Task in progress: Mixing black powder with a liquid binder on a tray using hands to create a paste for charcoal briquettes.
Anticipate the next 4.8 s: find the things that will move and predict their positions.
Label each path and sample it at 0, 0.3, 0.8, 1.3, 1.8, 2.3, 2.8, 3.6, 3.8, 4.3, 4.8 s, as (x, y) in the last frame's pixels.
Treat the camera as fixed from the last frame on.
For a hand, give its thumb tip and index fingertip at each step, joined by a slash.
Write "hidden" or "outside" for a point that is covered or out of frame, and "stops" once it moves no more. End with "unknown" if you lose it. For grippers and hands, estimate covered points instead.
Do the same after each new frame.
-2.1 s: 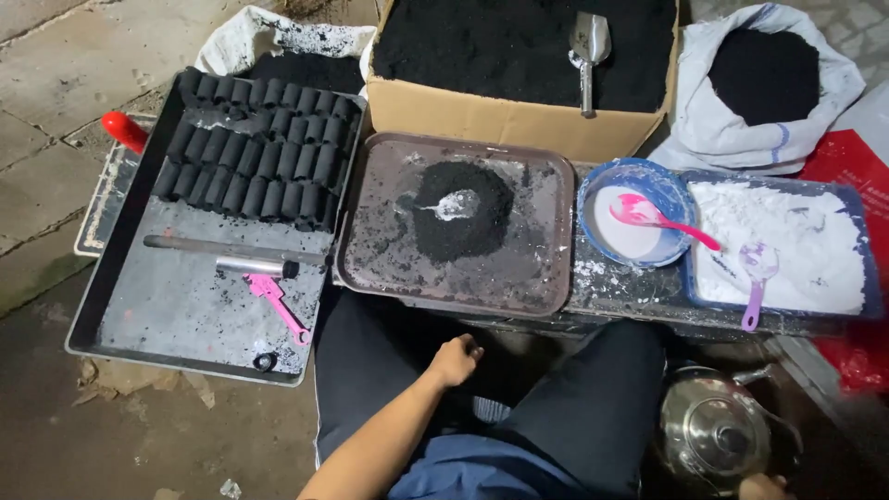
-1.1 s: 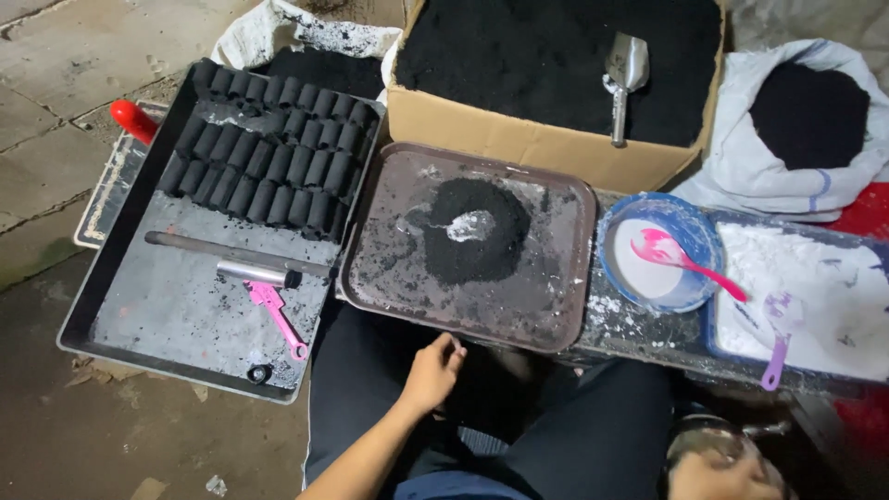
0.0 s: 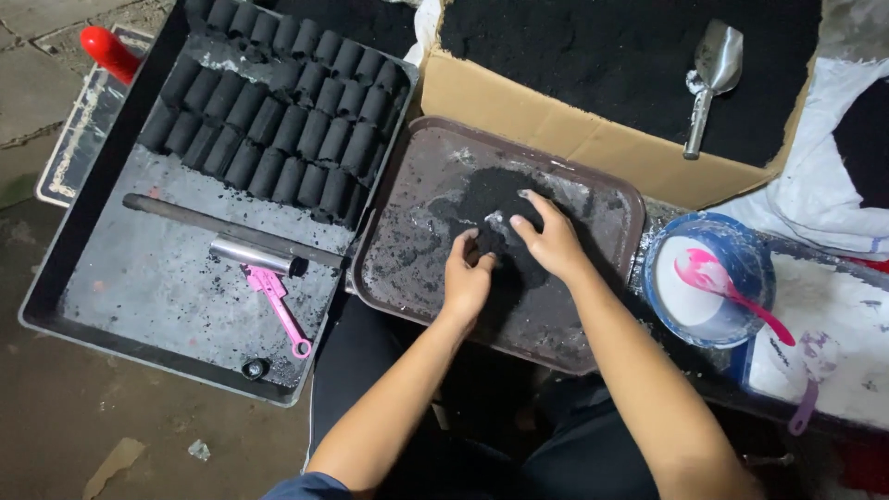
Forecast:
left hand: (491, 255)/(473, 233) (462, 250)/(464, 215) (466, 237)/(455, 198) (486, 272)/(488, 208) (485, 253)/(494, 208) (464, 211)/(478, 187) (452, 215)/(475, 194) (489, 275)/(483, 198) (488, 262)/(488, 199) (465, 231)/(477, 195) (441, 232)/(457, 196)
right hand: (516, 217)/(526, 192) (500, 262)/(500, 208) (513, 231)/(508, 203) (503, 249)/(493, 217) (514, 254)/(501, 219) (526, 225)/(521, 194) (521, 227)/(506, 194) (496, 247)/(529, 211) (489, 245)/(504, 200) (502, 233)/(505, 191) (512, 211)/(502, 178)

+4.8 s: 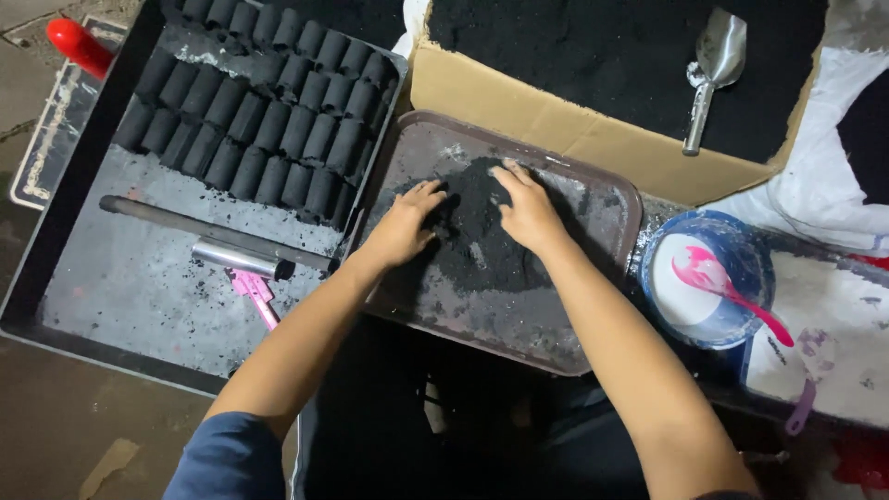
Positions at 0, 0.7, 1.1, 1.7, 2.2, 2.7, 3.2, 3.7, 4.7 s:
mound of black charcoal powder mixture: (482, 225) (493, 216) (491, 209) (490, 224) (488, 224) (487, 225) (487, 220) (482, 222) (470, 225)
left hand: (433, 232)/(449, 195) (457, 283)/(461, 209) (467, 256)/(469, 209) (441, 213)/(453, 185) (444, 222)/(468, 194) (472, 270)/(477, 196) (447, 277)/(467, 216) (448, 213)/(459, 189) (411, 239)/(410, 186)
right hand: (506, 211)/(496, 176) (491, 266)/(521, 234) (472, 245)/(486, 203) (521, 226)/(518, 189) (514, 227)/(504, 192) (495, 199)/(499, 163) (478, 283)/(470, 229) (492, 213)/(495, 183) (450, 199)/(448, 175)

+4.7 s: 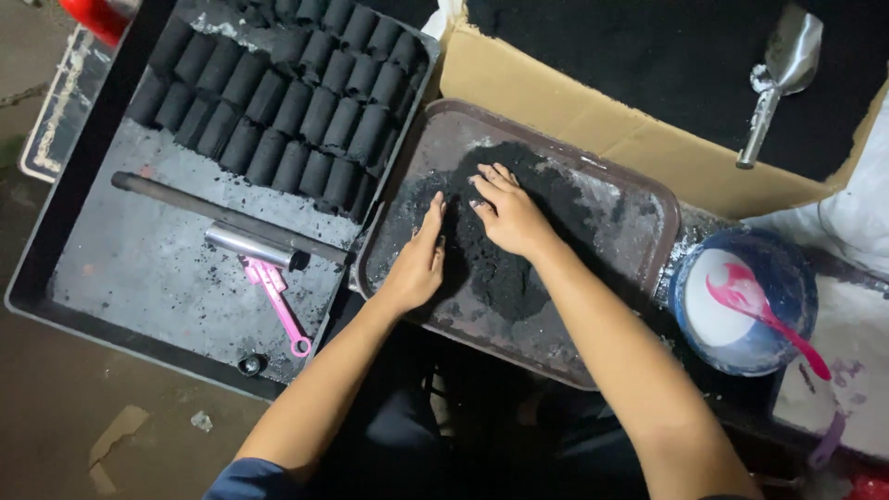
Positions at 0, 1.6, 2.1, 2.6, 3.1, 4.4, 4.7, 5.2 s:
mound of black charcoal powder mixture: (497, 233) (526, 222) (528, 223) (535, 219) (524, 223) (523, 230) (523, 223) (512, 216)
left hand: (434, 247)/(437, 190) (459, 197)/(510, 186) (515, 207)/(499, 179) (524, 214)/(532, 178) (493, 307)/(499, 208) (480, 226)/(499, 209) (481, 289)/(500, 211) (505, 297)/(487, 212)
right hand: (477, 202)/(476, 176) (519, 246)/(521, 227) (550, 236)/(550, 214) (525, 252)/(523, 237) (522, 323)/(532, 259) (555, 247)/(550, 210) (541, 254)/(543, 207) (509, 246)/(514, 205)

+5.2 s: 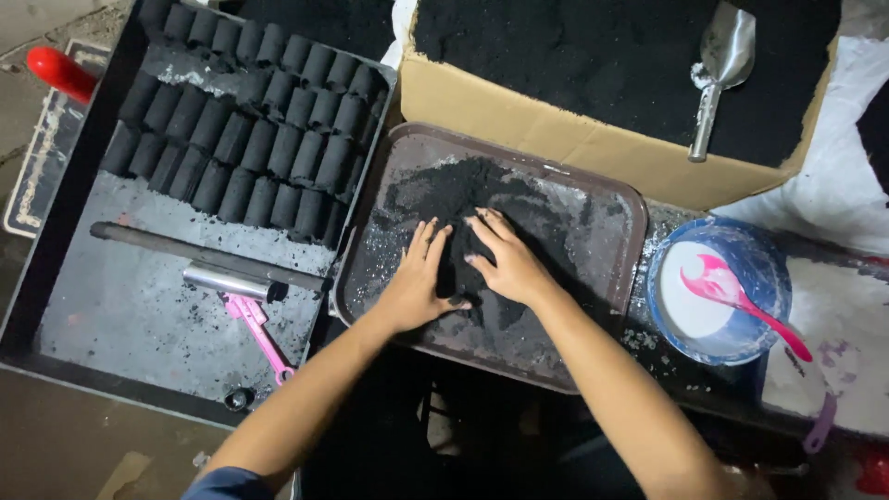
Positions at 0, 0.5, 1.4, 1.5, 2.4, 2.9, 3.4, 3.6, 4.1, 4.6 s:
left hand: (468, 305)/(443, 225) (472, 330)/(438, 241) (335, 187)/(355, 136) (333, 188)/(356, 135) (342, 182)/(366, 132) (422, 216)/(433, 196) (449, 272)/(474, 222) (442, 249)/(476, 217) (451, 232)/(462, 222) (447, 323)/(470, 247)
right hand: (471, 255)/(472, 216) (454, 320)/(454, 260) (367, 293)/(364, 252) (379, 278)/(393, 234) (369, 275)/(373, 240) (434, 259)/(451, 225) (489, 275)/(481, 231) (500, 259)/(489, 220) (508, 224)/(506, 216) (486, 284)/(481, 240)

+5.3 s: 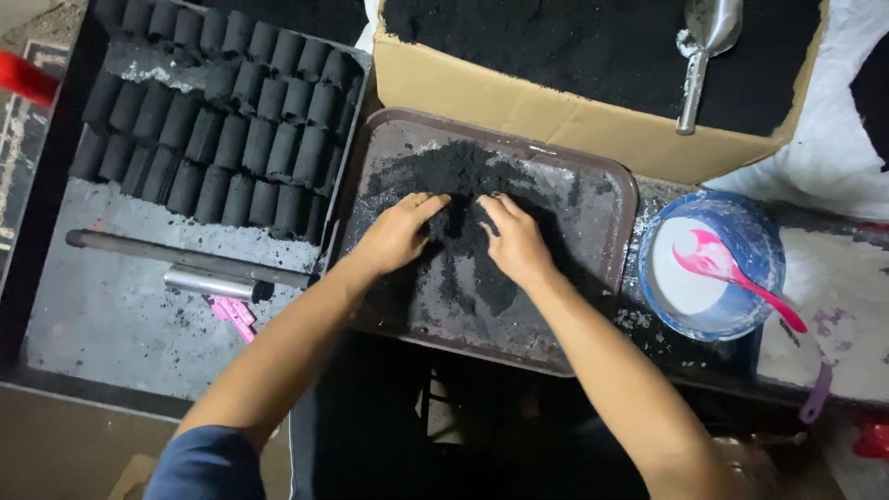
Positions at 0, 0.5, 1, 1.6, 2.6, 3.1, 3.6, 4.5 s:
left hand: (419, 228)/(448, 196) (419, 284)/(438, 217) (396, 307)/(429, 219) (437, 263)/(444, 185) (426, 230)/(448, 203) (453, 303)/(454, 214) (436, 235)/(461, 202) (425, 264)/(441, 196)
right hand: (487, 229)/(479, 202) (465, 287)/(501, 248) (523, 234)/(559, 209) (452, 250)/(462, 182) (487, 209)/(490, 181) (485, 288)/(494, 223) (503, 236)/(488, 202) (467, 251)/(468, 191)

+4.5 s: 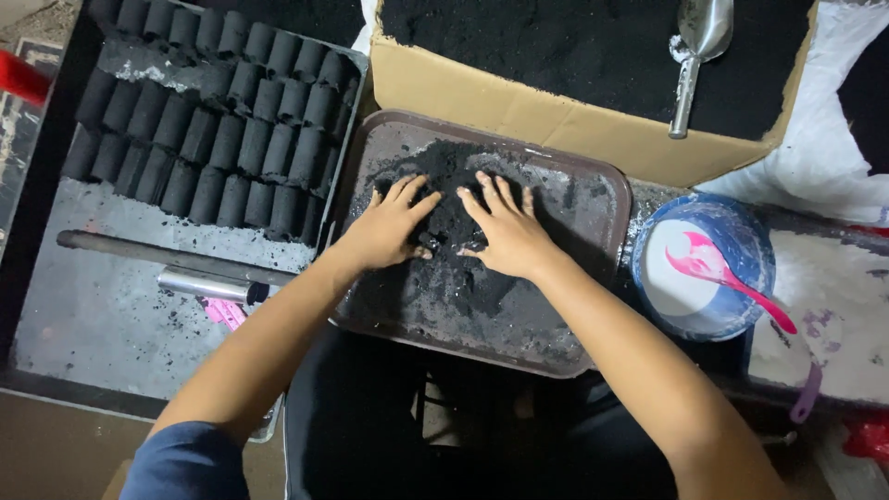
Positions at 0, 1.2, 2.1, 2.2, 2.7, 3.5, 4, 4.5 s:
mound of black charcoal powder mixture: (454, 226) (461, 229) (457, 218) (454, 221) (459, 229) (463, 232) (461, 227) (458, 208)
left hand: (421, 264)/(437, 196) (403, 245)/(439, 227) (438, 245)/(458, 200) (437, 239)/(457, 198) (428, 207)/(433, 183) (439, 229)/(442, 217) (422, 234)/(434, 217) (449, 246)/(401, 204)
right hand: (463, 251)/(464, 191) (495, 237)/(482, 209) (478, 245)/(464, 203) (478, 240)/(466, 200) (492, 208)/(489, 179) (497, 244)/(489, 238) (485, 268)/(467, 243) (462, 251)/(501, 218)

